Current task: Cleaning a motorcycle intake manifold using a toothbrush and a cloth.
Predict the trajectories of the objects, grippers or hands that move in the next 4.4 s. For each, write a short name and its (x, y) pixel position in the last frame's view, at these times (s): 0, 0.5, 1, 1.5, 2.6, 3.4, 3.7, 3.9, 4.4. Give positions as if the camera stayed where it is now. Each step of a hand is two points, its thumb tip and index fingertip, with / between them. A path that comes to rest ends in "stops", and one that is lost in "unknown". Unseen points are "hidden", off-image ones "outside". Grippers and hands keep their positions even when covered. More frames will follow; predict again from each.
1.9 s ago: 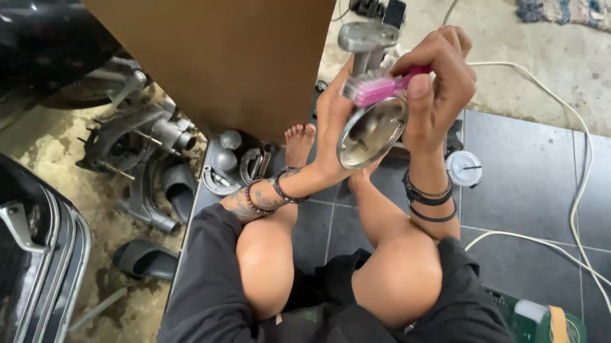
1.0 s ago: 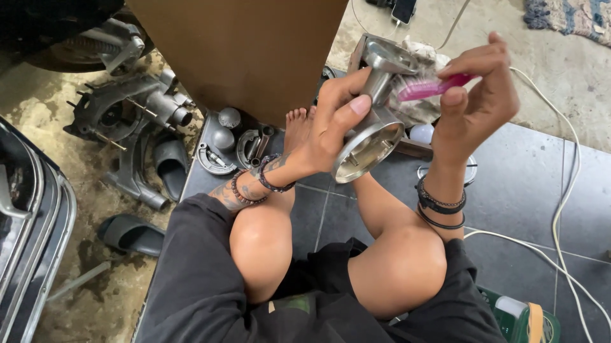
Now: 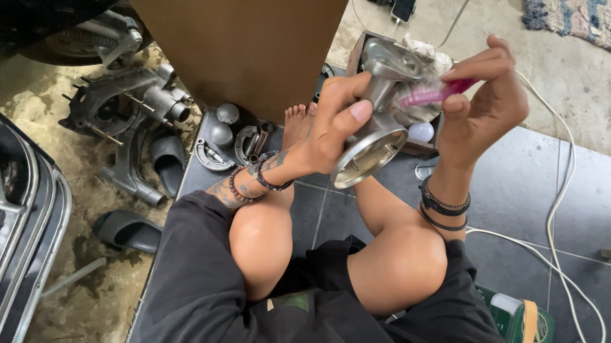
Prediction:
silver metal intake manifold: (382, 116) (393, 127) (382, 129) (399, 134) (392, 120) (391, 117) (393, 116) (395, 114) (386, 77)
pink toothbrush: (444, 92) (434, 122) (432, 124) (432, 142) (433, 124) (449, 109) (452, 106) (435, 118) (516, 72)
left hand: (362, 114)/(373, 120) (373, 127)/(397, 124) (356, 129)/(368, 131) (384, 137)/(368, 138) (371, 122)/(363, 129) (373, 115)/(367, 124) (378, 115)/(363, 123) (378, 114)/(362, 123) (357, 74)/(378, 55)
right hand: (449, 102)/(446, 80) (448, 128)/(427, 107) (443, 130)/(425, 108) (448, 144)/(431, 114) (440, 132)/(432, 103) (452, 121)/(459, 83) (454, 120)/(463, 81) (446, 127)/(435, 98) (477, 149)/(464, 65)

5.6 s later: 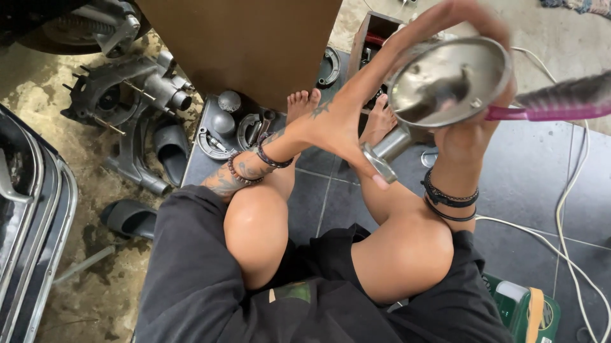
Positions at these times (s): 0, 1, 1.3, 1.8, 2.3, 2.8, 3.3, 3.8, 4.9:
silver metal intake manifold: (439, 97) (386, 55) (392, 65) (390, 80) (424, 90) (418, 109) (423, 95) (416, 51) (421, 59)
pink toothbrush: (535, 111) (421, 132) (422, 122) (428, 121) (433, 131) (490, 122) (448, 134) (458, 96) (436, 107)
left hand: (338, 114)/(331, 82) (368, 158)/(363, 2) (362, 167)/(370, 1) (344, 181)/(388, 3) (318, 107)/(311, 94) (363, 204)/(432, 39) (380, 192)/(422, 21) (418, 137)/(363, 8) (425, 131)/(403, 15)
right hand: (468, 106)/(464, 24) (421, 129)/(428, 121) (431, 138)/(431, 120) (433, 140)/(433, 116) (458, 117)/(453, 89) (449, 155)/(493, 106) (443, 132)/(476, 101) (443, 104)/(473, 83) (409, 119)/(449, 95)

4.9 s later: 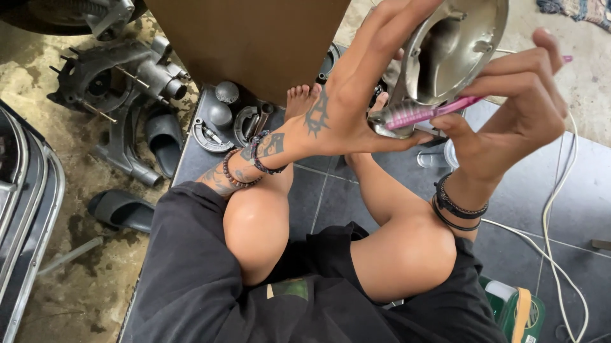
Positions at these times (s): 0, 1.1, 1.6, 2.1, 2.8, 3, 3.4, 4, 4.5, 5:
silver metal intake manifold: (441, 55) (424, 46) (417, 57) (426, 60) (428, 57) (431, 57) (429, 63) (408, 53) (408, 53) (394, 55)
pink toothbrush: (451, 107) (479, 67) (450, 91) (469, 74) (460, 81) (495, 74) (513, 55) (470, 54) (472, 60) (442, 85)
left hand: (436, 131)/(429, 7) (424, 111)/(398, 1) (397, 100)/(426, 14) (403, 103)/(444, 23) (416, 96)/(447, 19) (418, 93)/(452, 21) (405, 114)/(442, 22) (405, 93)/(428, 16) (400, 94)/(419, 21) (405, 96)/(404, 21)
right hand: (423, 117)/(464, 94) (467, 90)/(495, 74) (447, 101)/(470, 86) (461, 73)/(473, 64) (452, 76)/(462, 64) (470, 64)/(493, 54) (513, 67)/(534, 60) (461, 62)/(484, 60) (464, 71)/(482, 67) (449, 98)/(466, 85)

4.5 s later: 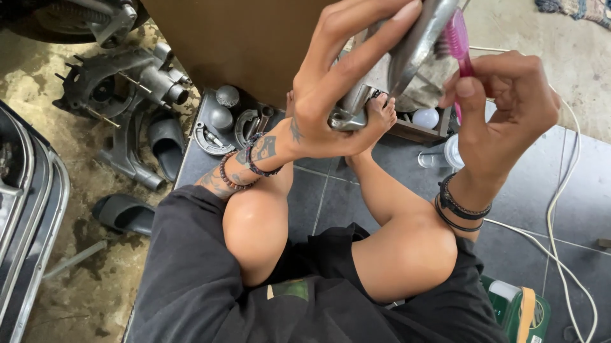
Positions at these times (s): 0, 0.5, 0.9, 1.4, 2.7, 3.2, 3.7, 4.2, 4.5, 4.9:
silver metal intake manifold: (399, 55) (385, 58) (427, 99) (416, 84) stops
pink toothbrush: (464, 61) (436, 86) (500, 85) (488, 75) (497, 81) (490, 80) (487, 76) (490, 85) (495, 79) (499, 78)
left hand: (393, 95)/(407, 24) (398, 97)/(392, 24) (389, 150)/(444, 68) (391, 125)/(433, 49) (394, 111)/(430, 51) stops
right hand: (457, 72)/(474, 67) (443, 99)/(459, 86) (487, 99)/(517, 89) (493, 91)/(512, 81) (500, 93)/(521, 89) (496, 90)/(515, 87) (493, 86)/(510, 84) (500, 101)/(505, 89) (502, 98)/(515, 88) (507, 91)/(523, 86)

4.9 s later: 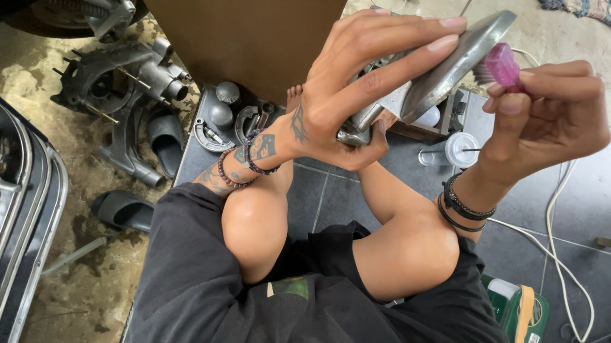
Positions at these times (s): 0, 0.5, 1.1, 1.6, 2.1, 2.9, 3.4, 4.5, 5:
silver metal intake manifold: (428, 78) (428, 77) (427, 76) (425, 66) (427, 74) (427, 76) (429, 83) (423, 64) (429, 73)
pink toothbrush: (508, 76) (503, 76) (495, 75) (495, 80) (494, 72) (497, 81) (498, 82) (507, 96) (552, 96)
left hand: (401, 104)/(444, 50) (403, 103)/(444, 49) (404, 102)/(442, 45) (404, 99)/(442, 40) (403, 103)/(442, 44) (405, 104)/(444, 46) (401, 114)/(445, 55) (362, 138)/(403, 25) (378, 130)/(417, 32)
right hand: (516, 89)/(531, 85) (511, 85)/(529, 84) (502, 84)/(521, 84) (487, 86)/(516, 86) (495, 82)/(517, 82) (496, 84)/(520, 80) (511, 90)/(511, 81) (520, 106)/(530, 93) (557, 114)/(556, 94)

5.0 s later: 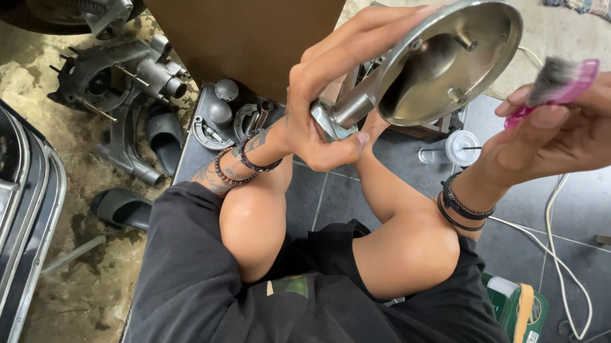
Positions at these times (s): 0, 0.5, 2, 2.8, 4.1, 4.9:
pink toothbrush: (554, 93) (502, 108) (489, 113) (498, 109) (488, 106) (479, 97)
left hand: (378, 128)/(418, 29) (394, 120)/(441, 36) (408, 116)/(453, 48) (398, 129)/(455, 52) (400, 131)/(455, 49) (401, 122)/(453, 45)
right hand: (559, 111)/(557, 92) (496, 121)/(525, 106) (486, 126)/(516, 111) (500, 121)/(525, 106) (487, 113)/(513, 102) (483, 108)/(503, 96)

